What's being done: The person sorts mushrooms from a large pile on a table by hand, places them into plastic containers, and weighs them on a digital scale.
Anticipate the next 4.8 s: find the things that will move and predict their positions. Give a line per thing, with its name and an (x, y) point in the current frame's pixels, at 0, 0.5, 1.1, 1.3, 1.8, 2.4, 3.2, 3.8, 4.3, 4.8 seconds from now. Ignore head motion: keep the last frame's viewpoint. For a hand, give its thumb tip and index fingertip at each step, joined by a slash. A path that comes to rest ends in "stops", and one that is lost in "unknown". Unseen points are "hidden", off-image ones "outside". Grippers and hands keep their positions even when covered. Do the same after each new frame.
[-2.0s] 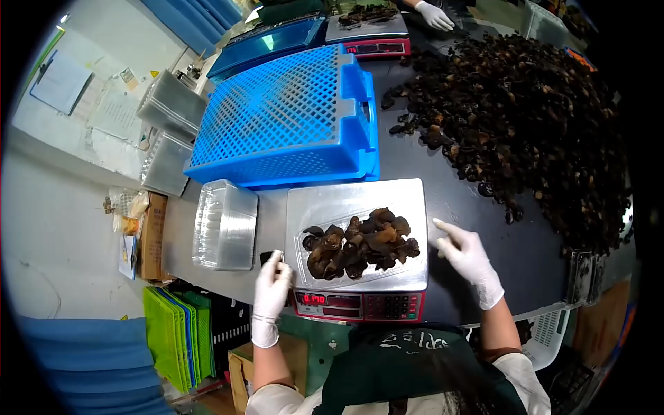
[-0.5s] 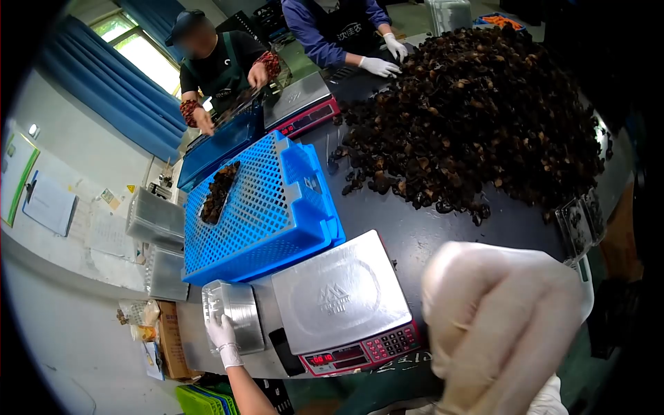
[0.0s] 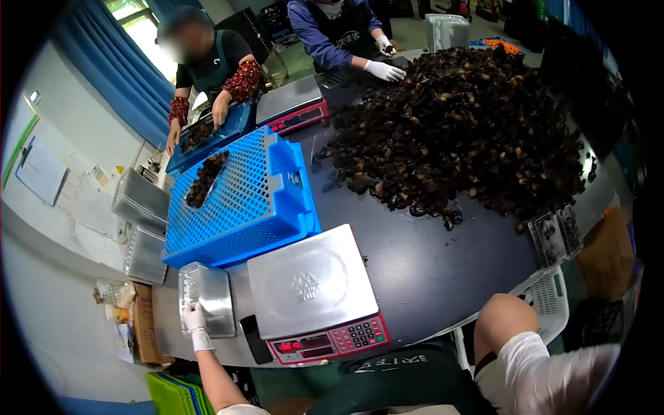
clear plastic tray: hidden (220, 270) (303, 287) stops
large handful of dark mushrooms: hidden hidden hidden hidden hidden hidden hidden hidden (429, 273) (421, 295)
left hand: (197, 302)/(201, 306) (216, 301)/(216, 299) (344, 311)/(334, 295) (400, 279)/(392, 260) (403, 193)/(393, 177) (422, 283)/(424, 273) (443, 243)/(438, 227) (462, 240)/(463, 229) (426, 287)/(425, 271) (416, 304)/(409, 279)

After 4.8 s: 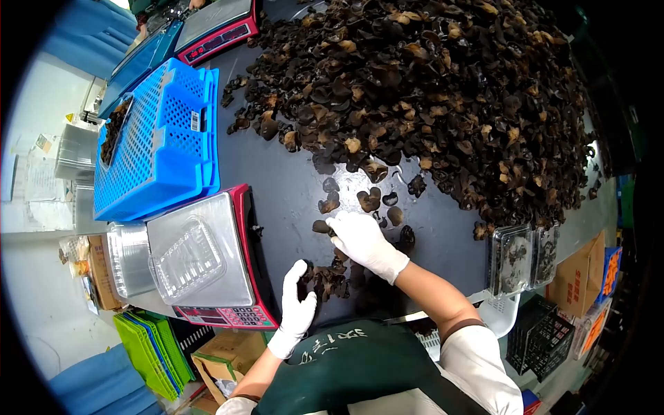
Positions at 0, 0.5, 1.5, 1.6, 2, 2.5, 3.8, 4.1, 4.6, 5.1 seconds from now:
large handful of dark mushrooms: (327, 279) (334, 277) (349, 275) (362, 277) (361, 277) (359, 277) (359, 277) (352, 273) (336, 274) (305, 282)
left hand: (310, 296)/(305, 267) (316, 283)/(312, 257) (325, 261)/(327, 257) (357, 276)/(361, 272) (403, 262)/(406, 259) (367, 244)/(364, 238) (333, 204)/(331, 194) (334, 271)/(332, 249) (328, 287)/(330, 275) (301, 278)/(297, 266)
right hand: (335, 237)/(332, 223) (374, 270)/(370, 268) (387, 232)/(393, 231) (386, 230)/(390, 229) (441, 297)/(445, 288) (393, 209)/(388, 200) (399, 236)/(398, 222) (377, 286)/(374, 267) (356, 290)/(337, 258) (393, 247)/(390, 243)

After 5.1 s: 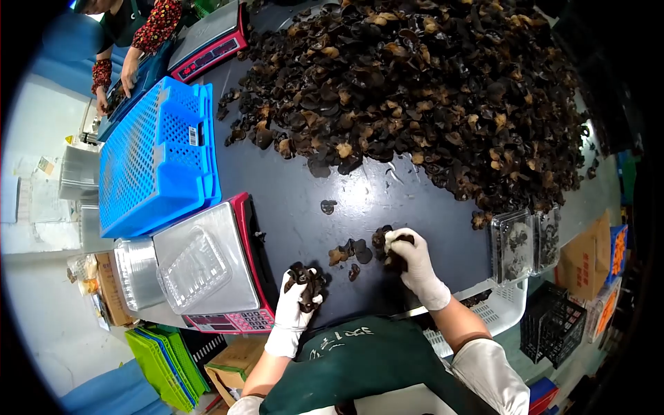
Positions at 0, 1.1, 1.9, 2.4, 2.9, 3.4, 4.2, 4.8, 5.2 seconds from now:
large handful of dark mushrooms: (308, 283) (181, 280) (191, 276) (191, 276) (191, 276) (191, 276) (191, 276) (191, 276) (210, 265)
small handful of dark mushrooms: (353, 255) (353, 255) (355, 255) (390, 264) (402, 269) (331, 293) (180, 285) (173, 293) hidden
left hand: (304, 279)/(300, 268) (188, 287)/(168, 270) (220, 324)/(199, 294) (313, 271)/(315, 250) (330, 208)/(333, 201) (325, 266)/(347, 264) (186, 291)/(167, 274) (150, 285)/(143, 269) (202, 262)/(199, 253)
right hand: (390, 242)/(387, 238) (173, 281)/(172, 260) (363, 258)/(382, 231) (380, 265)/(386, 260) (401, 269)/(399, 260) (325, 309)/(333, 274) (279, 309)/(274, 284) (288, 259)/(298, 229) (451, 300)/(478, 297)

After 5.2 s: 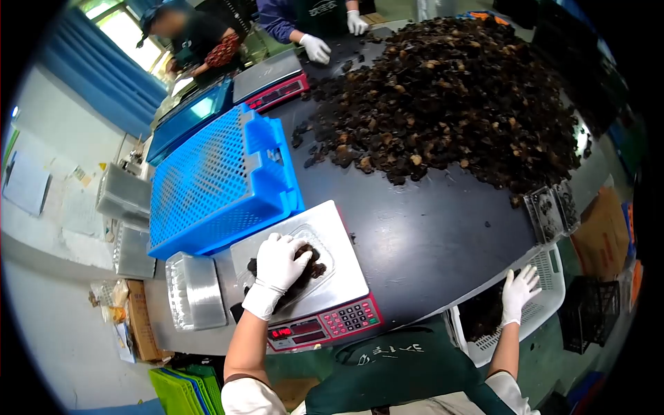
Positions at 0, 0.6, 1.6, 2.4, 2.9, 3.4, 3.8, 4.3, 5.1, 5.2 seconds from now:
large handful of dark mushrooms: (306, 265) (281, 278) stops
left hand: (307, 254)/(302, 247) (342, 255)/(345, 242) (484, 246)/(492, 225) (511, 281)/(519, 263) (513, 281)/(515, 257) (515, 320)/(531, 304) (498, 266)/(496, 244) (443, 239)/(442, 240) (441, 171)/(434, 146) (446, 179)/(440, 160)
right hand: (510, 274)/(530, 265) (392, 304)/(393, 274) (544, 275)/(552, 261) (546, 285)/(551, 274) (550, 278)/(554, 268) (556, 281)/(560, 271) (551, 251)/(553, 239) (515, 135)/(516, 122) (500, 147)/(504, 134) (487, 158)/(494, 143)

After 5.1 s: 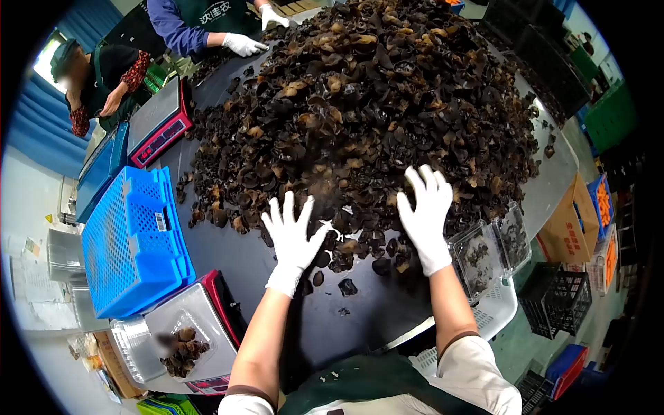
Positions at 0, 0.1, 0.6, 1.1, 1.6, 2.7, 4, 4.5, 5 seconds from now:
left hand: (323, 228)/(310, 199) (332, 235)/(324, 210) (282, 282)/(273, 264) (309, 329)/(302, 311) (303, 337)/(292, 321) (302, 342)/(298, 338) (282, 287)/(278, 273) (348, 327)/(344, 312) (319, 326)/(313, 316)
right hand: (405, 194)/(412, 174) (389, 202)/(401, 179) (316, 322)/(307, 302) (374, 247)/(376, 251) (408, 198)/(410, 191) (359, 289)/(357, 268) (415, 300)/(407, 291) (374, 306)/(369, 292) (352, 301)/(347, 285)

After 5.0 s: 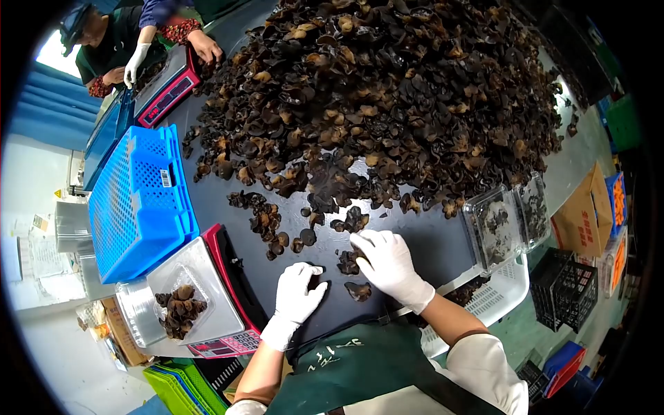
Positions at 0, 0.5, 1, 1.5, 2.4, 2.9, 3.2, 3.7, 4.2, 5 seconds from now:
left hand: (324, 286)/(318, 274) (311, 232)/(304, 219) (306, 226)/(302, 223) (377, 310)/(378, 296) (311, 263)/(310, 252) (323, 224)/(316, 194) (324, 245)/(324, 238) (267, 223)/(258, 207) (260, 218)/(258, 205) (275, 248)/(278, 239)
right hand: (360, 259)/(356, 241) (427, 293)/(417, 286) (397, 265)/(392, 234) (411, 254)/(410, 231) (355, 201)/(349, 181) (370, 213)/(373, 196) (387, 218)/(381, 204) (401, 231)/(399, 207) (324, 231)/(316, 218) (324, 232)/(320, 212)

